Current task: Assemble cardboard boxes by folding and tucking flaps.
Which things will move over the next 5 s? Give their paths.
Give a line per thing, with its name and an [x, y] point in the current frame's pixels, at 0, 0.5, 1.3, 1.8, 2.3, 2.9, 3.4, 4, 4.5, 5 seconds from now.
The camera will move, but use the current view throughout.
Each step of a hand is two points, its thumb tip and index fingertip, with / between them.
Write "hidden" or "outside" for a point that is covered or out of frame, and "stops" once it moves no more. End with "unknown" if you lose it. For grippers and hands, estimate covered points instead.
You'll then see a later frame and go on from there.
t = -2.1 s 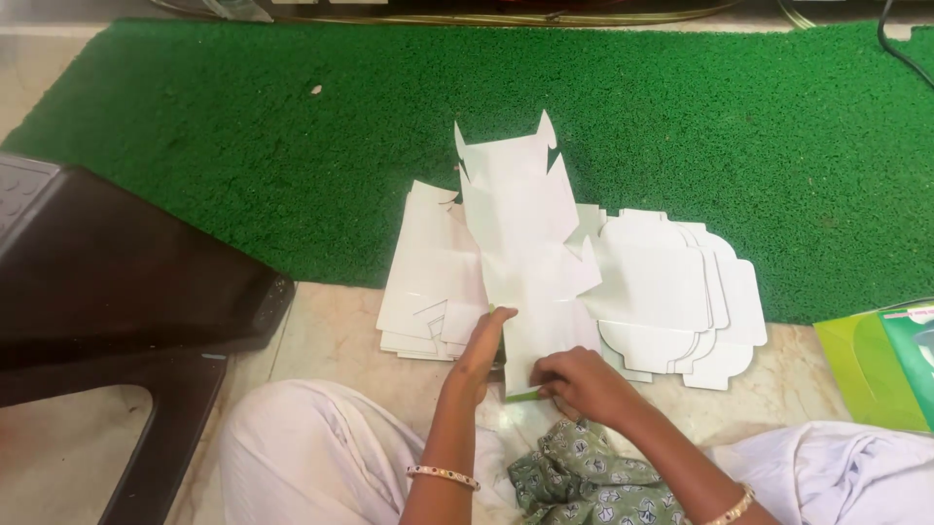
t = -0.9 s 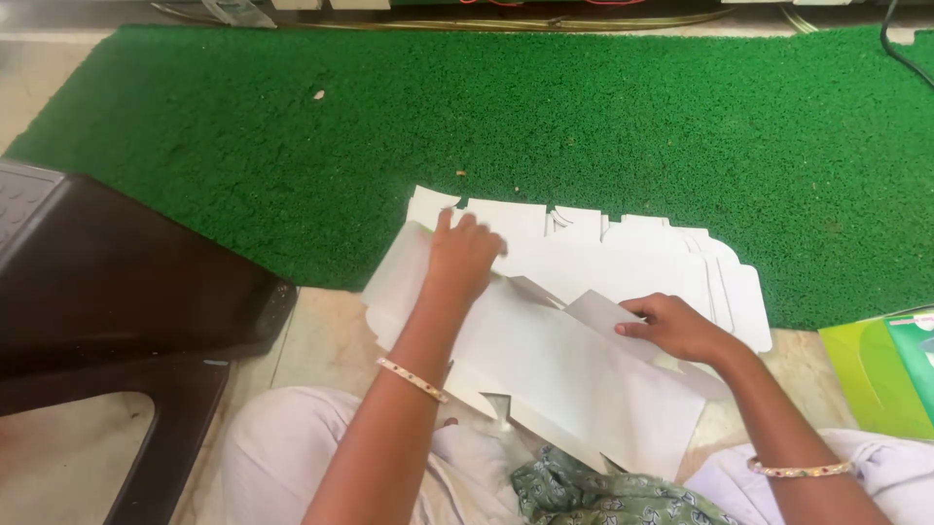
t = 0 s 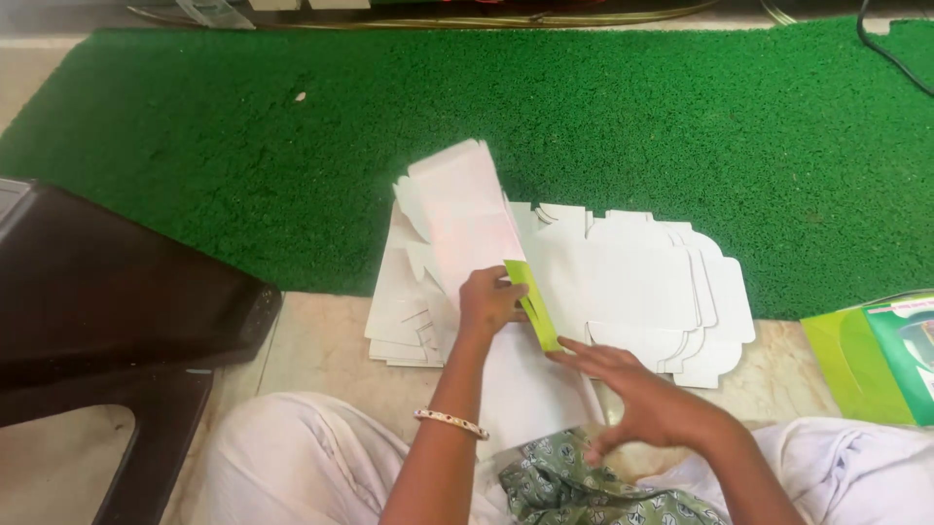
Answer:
green and white folding cardboard box: [496, 299] [480, 275] [452, 301] [451, 287] [466, 272] [454, 280] [453, 298] [474, 307] [466, 295] [471, 304]
left hand: [526, 287]/[523, 276] [539, 288]/[523, 280] [519, 276]/[501, 275] [520, 273]/[490, 264] [530, 278]/[521, 273] [522, 265]/[513, 267] [531, 270]/[523, 274] [496, 377]/[519, 354] [517, 330]/[514, 329] [551, 301]/[536, 301]
right hand: [584, 440]/[553, 349] [555, 318]/[554, 284] [558, 290]/[548, 288] [559, 295]/[548, 285] [552, 298]/[550, 269] [558, 292]/[575, 268] [554, 294]/[551, 278] [570, 275]/[579, 257] [541, 326]/[553, 300] [578, 290]/[606, 254]

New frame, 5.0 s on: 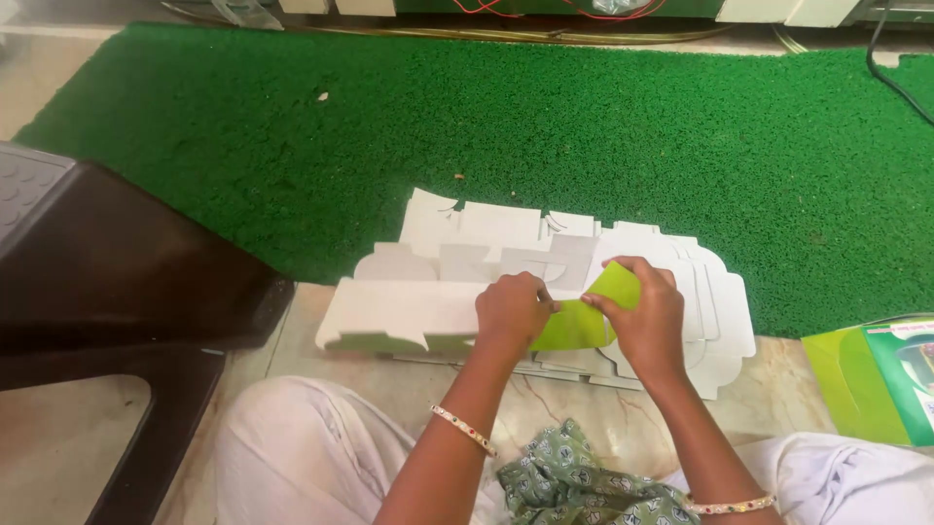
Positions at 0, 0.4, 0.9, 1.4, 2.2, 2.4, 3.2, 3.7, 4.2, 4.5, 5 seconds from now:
green and white folding cardboard box: [482, 303] [480, 315] [492, 322] [491, 324] [487, 324] [483, 329] [483, 314] [480, 305] [511, 269] [553, 297] [587, 310]
left hand: [560, 305]/[545, 305] [563, 308]/[556, 307] [570, 321]/[573, 311] [568, 342]/[569, 322] [567, 342]/[570, 335] [568, 350]/[574, 336] [556, 333]/[552, 308] [561, 294]/[558, 288] [512, 192]/[509, 191] [490, 171]/[490, 187] [474, 185]/[481, 196]
right hand: [587, 295]/[617, 263] [583, 300]/[610, 273] [587, 324]/[587, 298] [586, 336]/[590, 306] [581, 344]/[580, 326] [581, 344]/[591, 331] [579, 319]/[574, 295] [577, 285]/[568, 235] [532, 324]/[544, 262] [593, 285]/[584, 253] [646, 289]/[656, 263]

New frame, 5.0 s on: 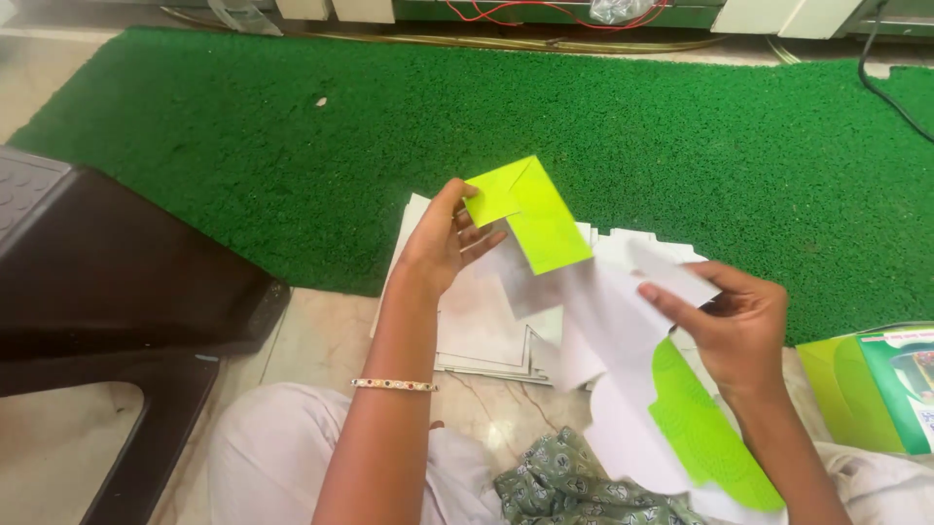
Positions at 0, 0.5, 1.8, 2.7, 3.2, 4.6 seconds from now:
green and white folding cardboard box: [591, 314] [571, 302] [546, 332] [537, 333] [532, 323] [559, 257]
left hand: [479, 188]/[484, 198] [520, 191]/[534, 189] [533, 243]/[542, 251] [530, 245]/[533, 251] [520, 244]/[527, 250] [575, 278]/[571, 271]
right hand: [651, 292]/[661, 267] [609, 273]/[615, 254] [568, 278]/[571, 275] [561, 283]/[562, 266] [556, 272]/[553, 258] [598, 256]/[597, 224]

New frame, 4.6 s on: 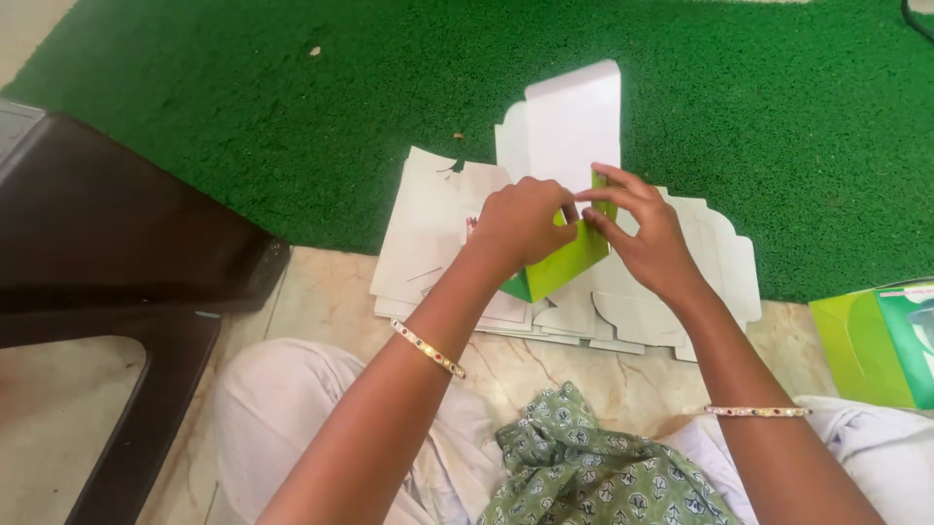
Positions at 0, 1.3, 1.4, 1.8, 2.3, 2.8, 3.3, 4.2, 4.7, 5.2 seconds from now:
green and white folding cardboard box: [555, 211] [562, 237] [563, 239] [557, 239] [554, 239] [556, 248] [529, 264] [581, 228] [567, 246] [558, 253]
left hand: [571, 233]/[568, 226] [557, 264]/[564, 252] [561, 268]/[567, 254] [569, 272]/[573, 256] [557, 295]/[570, 254] [558, 306]/[566, 250] [540, 322]/[546, 294] [544, 276]/[556, 203] [545, 238]/[485, 196] [534, 249]/[472, 193]
right hand: [596, 208]/[595, 174] [589, 261]/[598, 243] [588, 262]/[596, 244] [593, 272]/[595, 258] [591, 277]/[585, 250] [584, 284]/[579, 259] [572, 301]/[575, 286] [584, 271]/[581, 255] [570, 252]/[583, 250] [606, 239]/[667, 204]

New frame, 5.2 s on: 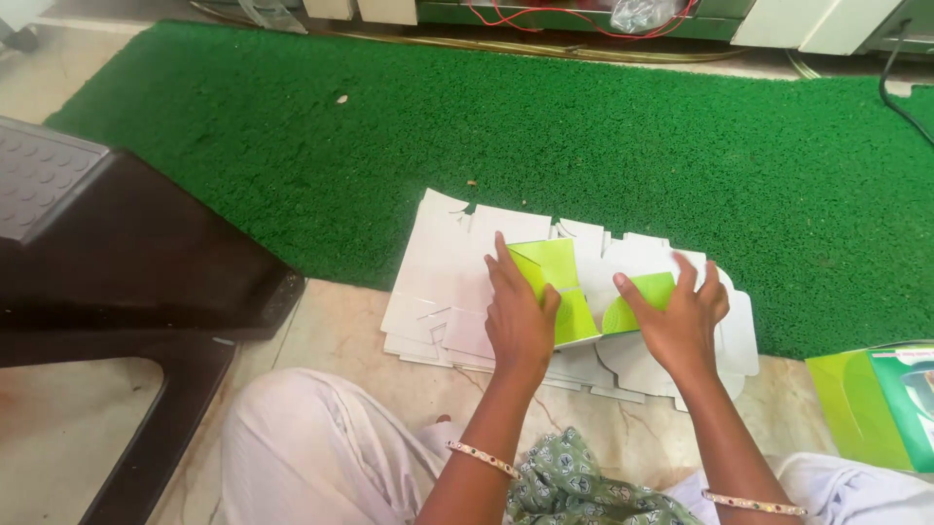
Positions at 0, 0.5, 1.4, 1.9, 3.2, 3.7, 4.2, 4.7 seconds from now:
green and white folding cardboard box: [572, 295] [595, 285] [602, 293] [587, 297] [592, 267] [560, 306] [563, 321] [559, 302]
left hand: [550, 289]/[495, 234] [584, 280]/[576, 231] [595, 292]/[584, 242] [577, 293]/[567, 243] [585, 306]/[527, 254] [548, 333]/[494, 271] [554, 369]/[517, 288] [549, 348]/[509, 276]
right hand: [617, 284]/[674, 255] [596, 284]/[649, 233] [608, 291]/[664, 245] [587, 303]/[629, 230] [658, 238]/[646, 227] [604, 298]/[586, 271] [620, 351]/[578, 321] [599, 335]/[638, 276]

